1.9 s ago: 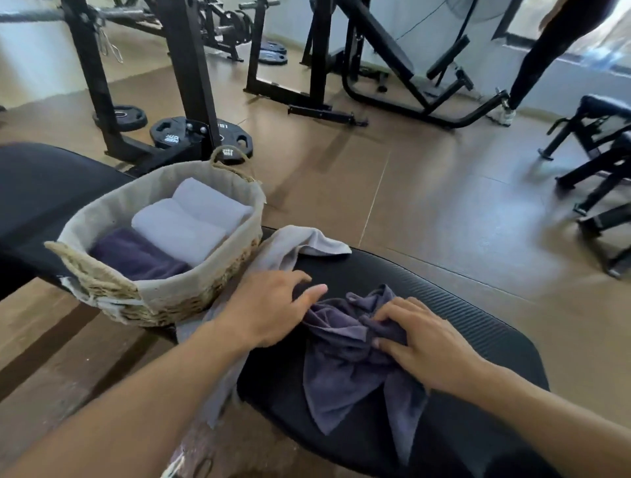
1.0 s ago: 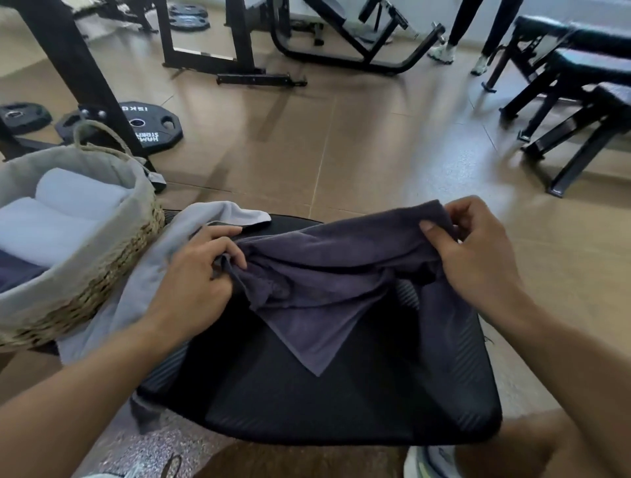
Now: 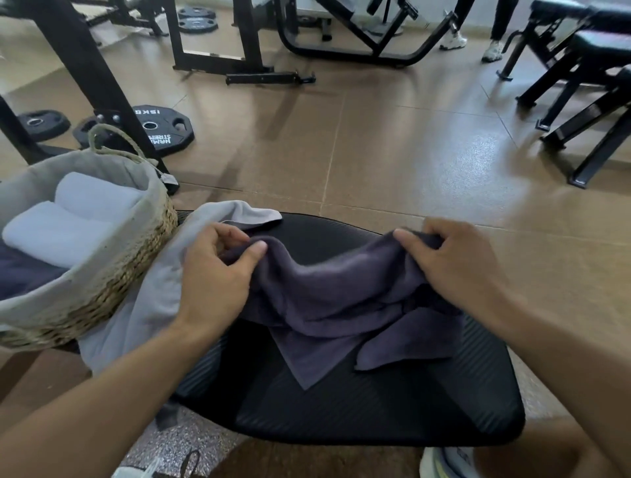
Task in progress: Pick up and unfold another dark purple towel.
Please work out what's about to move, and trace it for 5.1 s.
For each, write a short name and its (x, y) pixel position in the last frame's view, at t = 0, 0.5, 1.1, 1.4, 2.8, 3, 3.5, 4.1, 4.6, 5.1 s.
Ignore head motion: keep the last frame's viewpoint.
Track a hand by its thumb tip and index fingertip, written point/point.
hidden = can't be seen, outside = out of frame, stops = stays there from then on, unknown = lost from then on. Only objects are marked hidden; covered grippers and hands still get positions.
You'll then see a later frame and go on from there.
dark purple towel: (340, 301) (336, 341) (329, 329) (351, 338) (309, 334) (313, 328) (319, 334) (323, 334) (328, 337) (342, 332)
left hand: (262, 242)/(247, 239) (324, 276)/(313, 270) (299, 273)/(289, 255) (315, 283)/(300, 252) (278, 270)/(283, 268) (277, 271)/(289, 277) (284, 276)/(285, 282) (298, 287)/(307, 269) (302, 293)/(313, 281) (305, 296)/(310, 297)
right hand: (398, 229)/(435, 255) (334, 311)/(325, 291) (335, 349)/(362, 325) (343, 287)/(370, 293) (296, 299)/(306, 287) (308, 277)/(306, 271) (298, 293)/(296, 286) (298, 285)/(302, 279) (300, 292)/(302, 285) (322, 311)/(300, 274)

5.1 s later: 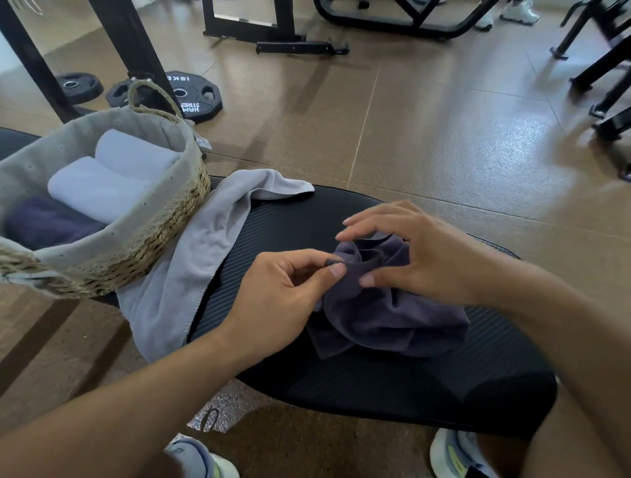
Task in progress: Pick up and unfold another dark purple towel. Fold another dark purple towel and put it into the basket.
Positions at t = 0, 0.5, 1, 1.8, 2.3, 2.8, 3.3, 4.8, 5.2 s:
dark purple towel: (380, 307) (356, 299) (370, 286) (363, 274) (367, 274) (404, 251) (421, 357) (399, 338) (382, 348)
left hand: (343, 267)/(348, 269) (287, 215)/(298, 216) (274, 203)/(285, 210) (247, 189)/(260, 195) (267, 195)/(279, 197) (211, 116)/(240, 131) (267, 161)/(281, 167) (270, 283)/(267, 276) (284, 263)/(273, 260)
right hand: (359, 284)/(338, 245) (378, 288)/(408, 275) (440, 269)/(441, 253) (455, 233)/(452, 258) (464, 247)/(471, 235) outside (581, 210)/(623, 189) (410, 317)/(405, 261) (415, 250)/(418, 240)

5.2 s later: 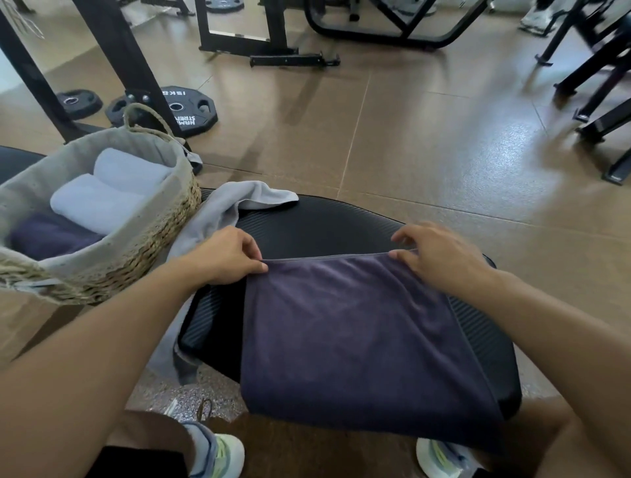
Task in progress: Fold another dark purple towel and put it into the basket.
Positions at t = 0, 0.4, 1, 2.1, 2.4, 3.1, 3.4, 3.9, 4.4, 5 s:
dark purple towel: (360, 345) (358, 341) (359, 336) (352, 288) (354, 284) (358, 306) stops
left hand: (269, 267)/(258, 265) (267, 267)/(258, 263) (274, 250)/(258, 251) (263, 195)/(257, 194) (269, 215)/(263, 215) (260, 336)/(254, 328) (260, 334)/(249, 324) (255, 355)/(251, 346) (248, 359)/(244, 355) (263, 365)/(254, 352)
right hand: (389, 253)/(393, 244) (397, 259)/(410, 258) (408, 253)/(425, 246) (432, 202)/(441, 195) (427, 233)/(424, 217) (454, 337)/(466, 317) (455, 344)/(467, 321) (456, 365)/(466, 335) (457, 379)/(464, 347) (443, 370)/(460, 351)

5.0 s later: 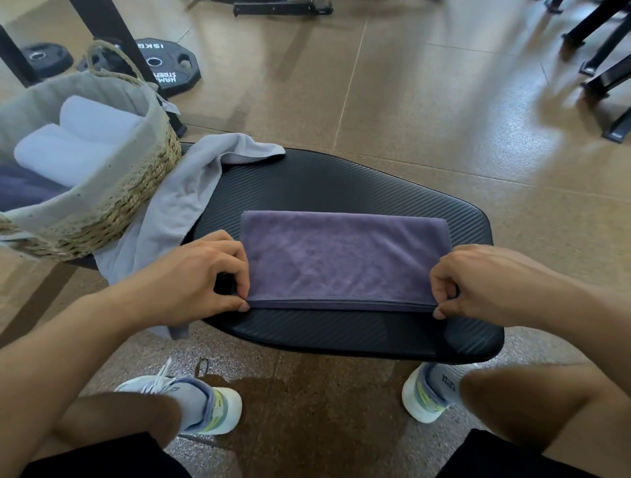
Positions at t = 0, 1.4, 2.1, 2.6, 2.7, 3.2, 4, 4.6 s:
dark purple towel: (345, 261) (343, 257) (358, 264) (361, 246) (374, 243) (384, 240) (311, 269) (317, 256)
left hand: (250, 315)/(240, 303) (317, 308)/(310, 306) (353, 274)/(345, 223) (368, 253)/(348, 200) (379, 264)/(367, 210) (384, 253)/(369, 204) (258, 218)/(262, 214) (268, 218)/(268, 219)
right hand: (429, 317)/(446, 298) (343, 303)/(351, 301) (418, 242)/(447, 244) (426, 173)/(424, 183) (432, 162)/(427, 171) (387, 152)/(391, 158) (268, 216)/(279, 212) (321, 254)/(316, 203)

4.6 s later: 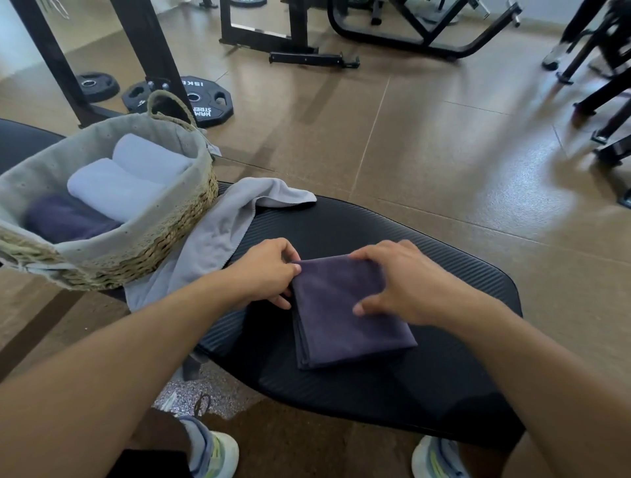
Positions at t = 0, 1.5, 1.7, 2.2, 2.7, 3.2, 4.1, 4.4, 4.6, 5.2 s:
dark purple towel: (345, 310) (347, 307) (348, 326) (345, 294) (344, 285) (353, 297) (351, 300) (357, 301) (359, 303) (329, 297)
left hand: (298, 266)/(298, 266) (309, 267)/(304, 264) (308, 287)/(298, 278) (307, 283)/(306, 266) (301, 275)/(306, 262) (292, 289)/(310, 294) (327, 294)/(316, 286) (339, 308)/(318, 300) (364, 307)/(338, 300) (327, 247)/(320, 238)
right hand: (351, 310)/(348, 256) (357, 293)/(384, 267) (367, 333)/(395, 315) (368, 293)/(360, 256) (384, 262)/(384, 258) (385, 322)/(387, 302) (374, 304)/(383, 292) (380, 290)/(393, 265) (373, 283)/(379, 238) (323, 255)/(341, 217)

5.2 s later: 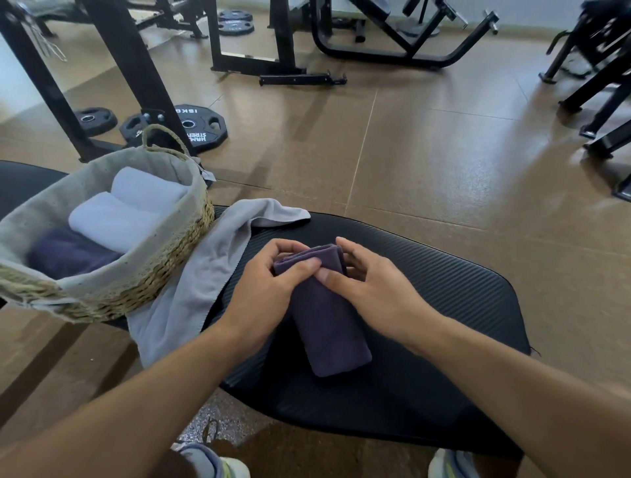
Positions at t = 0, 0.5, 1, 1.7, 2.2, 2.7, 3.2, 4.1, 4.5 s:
dark purple towel: (325, 313) (321, 310) (309, 316) (208, 266) (77, 226) (70, 236) (56, 231) (79, 236) (79, 236)
light gray towel: (197, 281) (197, 281) (197, 281) (197, 281) (197, 281) (197, 281) (197, 281) (198, 286) (248, 271)
left hand: (319, 264)/(313, 256) (324, 265)/(309, 250) (298, 260)/(293, 247) (111, 226)/(106, 196) (29, 258)/outside (47, 263)/(36, 239) (50, 248)/(60, 257) (166, 248)/(166, 245) (267, 329)/(253, 293)
right hand: (317, 272)/(333, 233) (323, 267)/(322, 233) (305, 280)/(304, 245) (211, 241)/(204, 213) (56, 188)/(78, 204) (69, 213)/(81, 199) (80, 234)/(84, 201) (229, 267)/(227, 267) (301, 325)/(304, 318)

